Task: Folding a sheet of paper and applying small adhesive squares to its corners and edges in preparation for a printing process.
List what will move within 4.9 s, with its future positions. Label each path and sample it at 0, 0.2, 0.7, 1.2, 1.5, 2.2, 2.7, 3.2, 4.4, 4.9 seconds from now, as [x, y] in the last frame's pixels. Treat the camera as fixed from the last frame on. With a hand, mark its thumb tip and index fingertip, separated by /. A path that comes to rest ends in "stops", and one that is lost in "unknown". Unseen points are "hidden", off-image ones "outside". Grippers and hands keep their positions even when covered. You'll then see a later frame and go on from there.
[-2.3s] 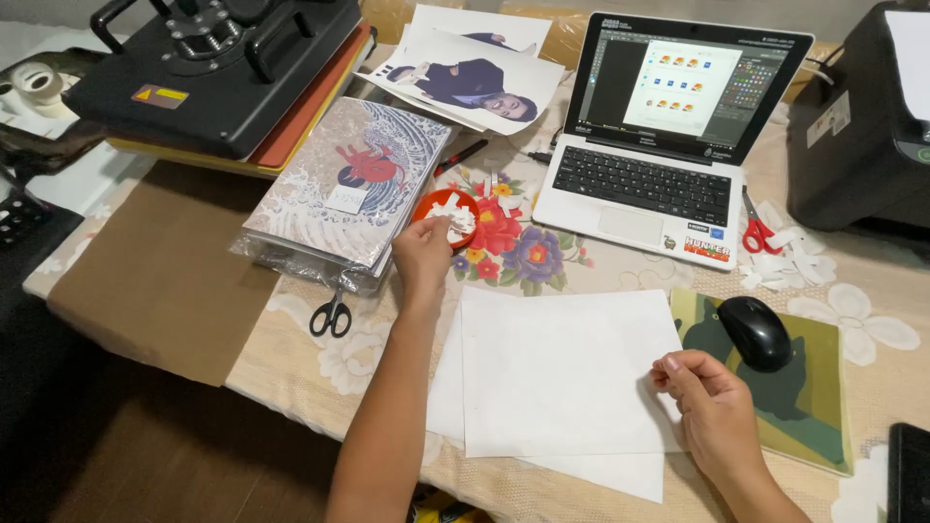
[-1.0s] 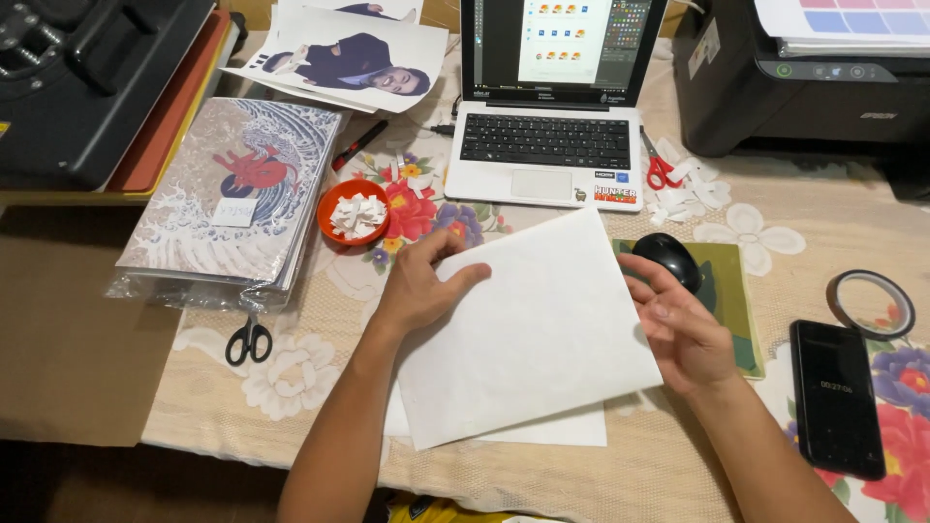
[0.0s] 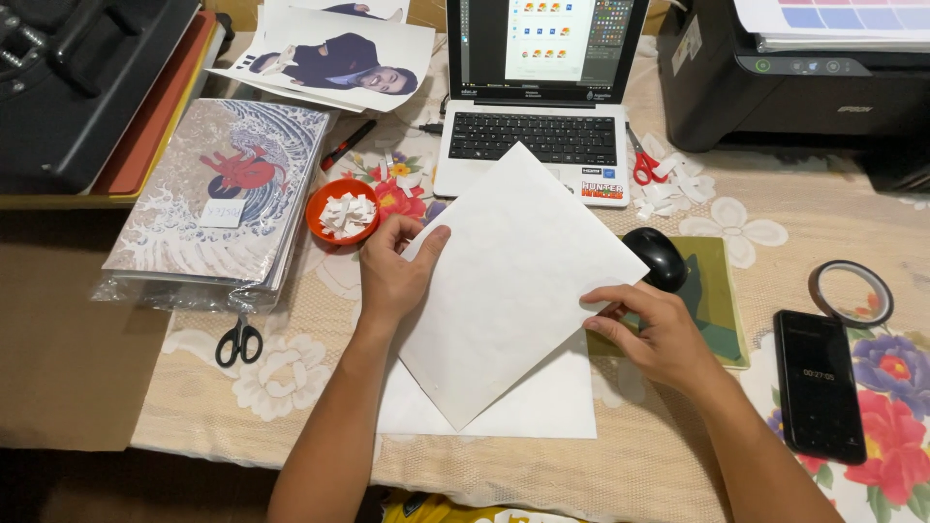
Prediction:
white paper sheet: [511, 285] [511, 286] [509, 288] [508, 284] [511, 279] [514, 263] [526, 267] [562, 300] [516, 346] [502, 354]
small white adhesive strip: hidden hidden hidden [589, 306] [597, 311] [606, 287] [617, 298] hidden [694, 249] [608, 295]
left hand: [441, 225]/[426, 235] [442, 225]/[426, 237] [446, 228]/[428, 239] [440, 227]/[422, 239] [440, 227]/[420, 240] [429, 218]/[415, 234] [434, 220]/[420, 237] [476, 243]/[460, 262] [492, 279]/[473, 268] [436, 233]/[431, 224]
right hand: [592, 318]/[586, 296] [592, 318]/[587, 298] [593, 305]/[587, 302] [599, 302]/[594, 306] [615, 310]/[611, 316] [609, 297]/[608, 287] [626, 303]/[621, 301] [637, 333]/[628, 305] [707, 264]/[698, 252] [625, 310]/[629, 309]

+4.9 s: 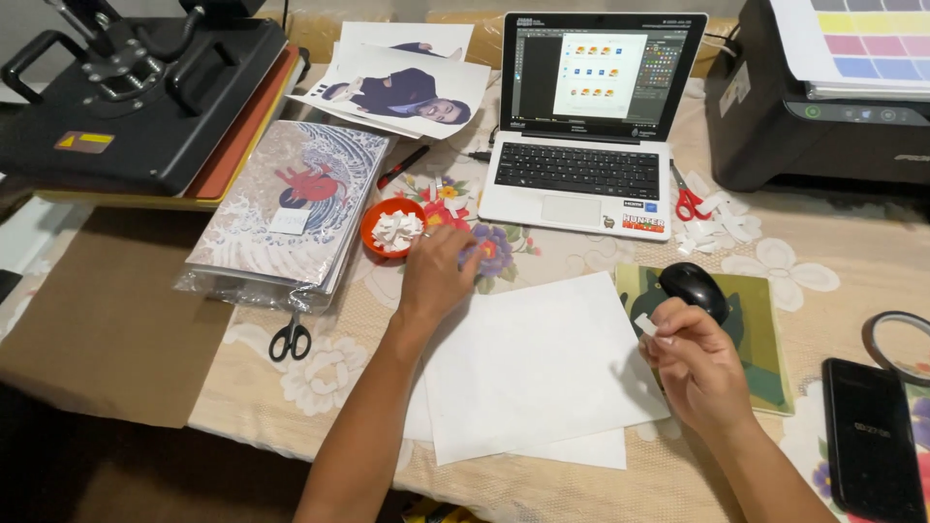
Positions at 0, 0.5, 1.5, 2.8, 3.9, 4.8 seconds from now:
small white adhesive strip: [647, 324] [630, 337] [620, 342] [614, 330] [620, 331] [621, 327]
left hand: [480, 252]/[477, 244] [450, 213]/[455, 222] [465, 185]/[467, 189] [593, 331]/[600, 329] [608, 342]/[613, 342] [613, 345]/[619, 340]
right hand: [664, 340]/[668, 339] [646, 341]/[642, 330] [633, 342]/[626, 329] [627, 346]/[626, 342] [615, 348]/[616, 337] [620, 343]/[622, 337]

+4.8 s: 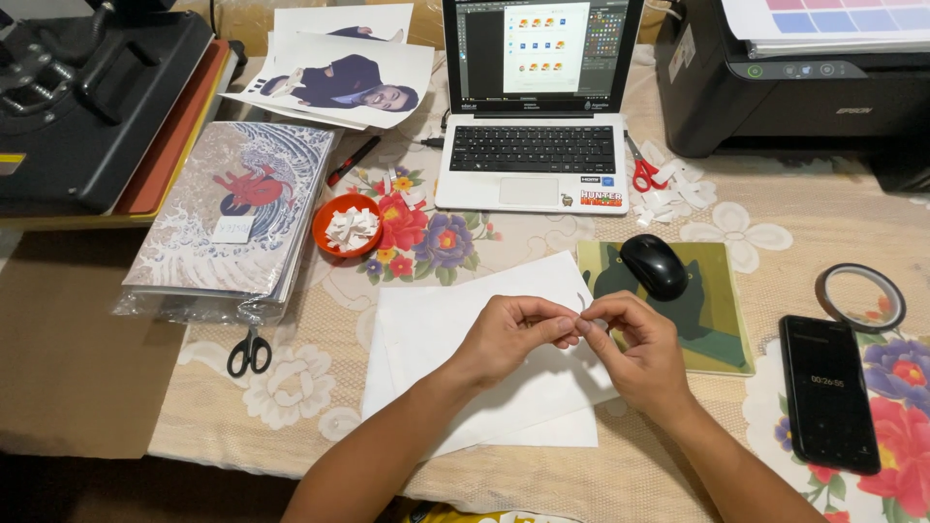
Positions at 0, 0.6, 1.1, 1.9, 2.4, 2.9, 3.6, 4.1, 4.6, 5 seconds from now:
right hand: [580, 321]/[581, 315] [581, 325]/[577, 323] [580, 323]/[574, 325] [583, 322]/[585, 309] [579, 328]/[577, 312] [579, 330]/[575, 317] [577, 332]/[589, 323] [577, 331]/[588, 327] [577, 327]/[588, 326] [589, 323]/[618, 319]

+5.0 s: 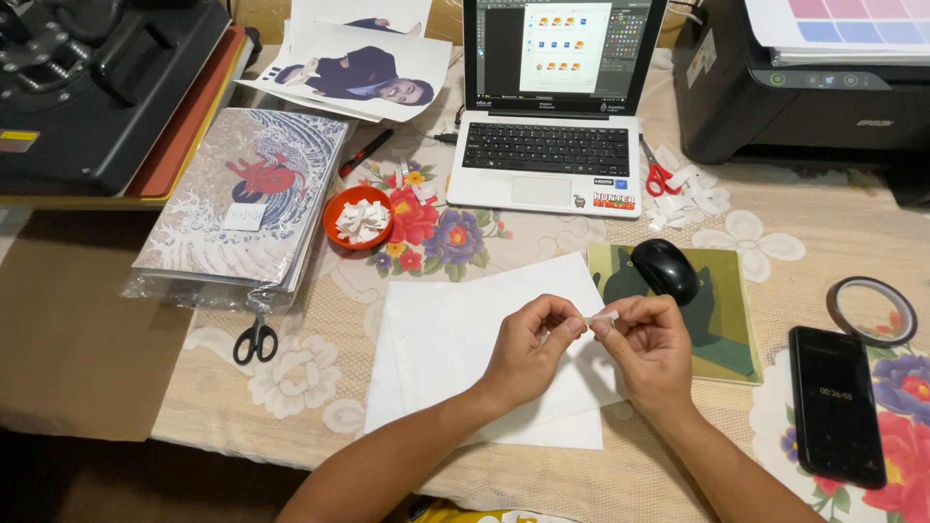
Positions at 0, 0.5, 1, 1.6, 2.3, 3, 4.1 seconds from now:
small white adhesive strip: [603, 318] [603, 319] [597, 320] [580, 323] [604, 329] [595, 331] [601, 317]
left hand: [578, 318]/[582, 324] [578, 320]/[583, 326] [579, 320]/[584, 325] [578, 319]/[583, 323] [587, 329]/[590, 333] [589, 335]/[589, 337] [580, 321]/[577, 305]
right hand: [600, 324]/[629, 321] [594, 327]/[625, 312] [613, 316]/[627, 314] [577, 335]/[614, 278] [628, 312]/[604, 327] [606, 323]/[596, 342] [622, 305]/[612, 325]

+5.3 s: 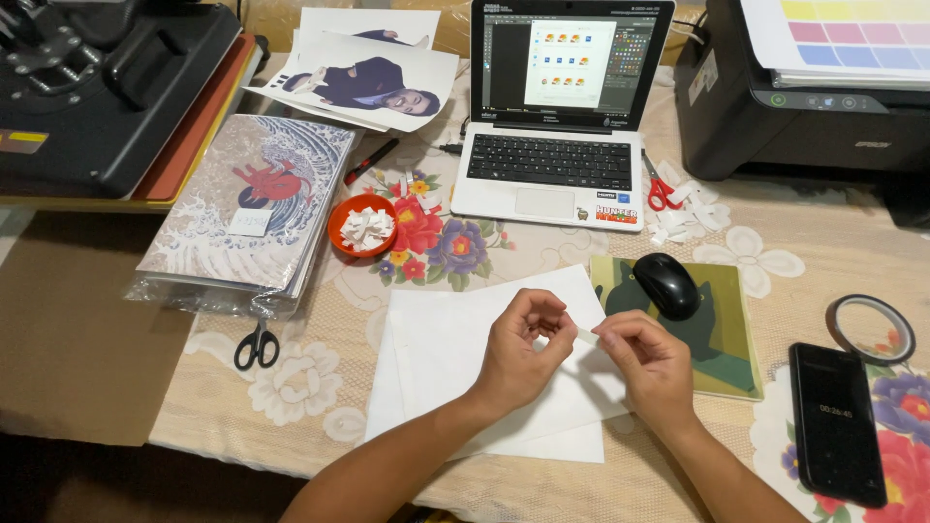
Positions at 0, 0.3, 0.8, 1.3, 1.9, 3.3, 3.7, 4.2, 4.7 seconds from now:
white paper sheet: [509, 370] [509, 370] [509, 370] [509, 370] [509, 370] [504, 251] [523, 260] [525, 288] [521, 287]
small white adhesive strip: [587, 336] [598, 341] [597, 315] [578, 334] [586, 331] hidden hidden hidden hidden
left hand: [571, 329]/[562, 309] [579, 330]/[567, 317] [507, 265]/[508, 260] [336, 219]/[340, 215] [334, 221]/[341, 194] [441, 235]/[425, 225] [470, 244]/[465, 219] [474, 266]/[478, 225] [477, 269]/[481, 227]
right hand: [603, 329]/[598, 344] [590, 344]/[590, 347] [603, 330]/[593, 317] [585, 340]/[575, 336] [594, 329]/[589, 324] [599, 355]/[577, 311] [594, 347]/[596, 314] [613, 334]/[612, 294] [612, 331]/[604, 304]

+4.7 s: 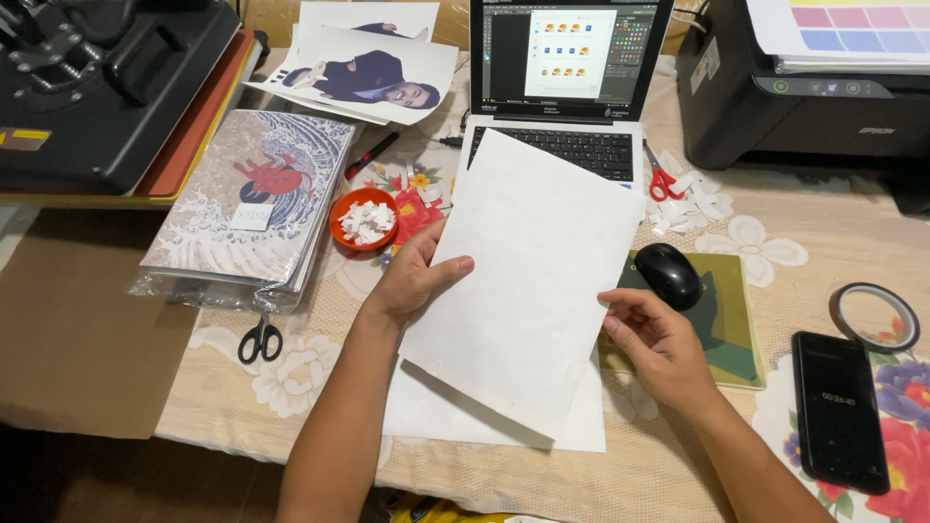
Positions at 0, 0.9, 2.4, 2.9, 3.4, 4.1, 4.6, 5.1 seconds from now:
white paper sheet: [520, 279] [515, 265] [520, 250] [573, 290] [577, 303] [518, 339] [503, 359] [503, 359]
small white adhesive strip: hidden [576, 348] [606, 339] hidden hidden [696, 269] [632, 299] [603, 313]
left hand: [476, 262]/[481, 220] [470, 248]/[471, 212] [456, 245]/[458, 202] [501, 264]/[504, 229] [510, 268]/[517, 238] [473, 289]/[482, 247] [445, 245]/[441, 227] [401, 164]/[410, 163]
right hand: [613, 323]/[604, 296] [600, 346]/[571, 344] [608, 350]/[617, 337] [603, 358]/[590, 324] [643, 316]/[644, 296] [704, 279]/[706, 273] [646, 307]/[647, 297] [616, 324]/[615, 315]

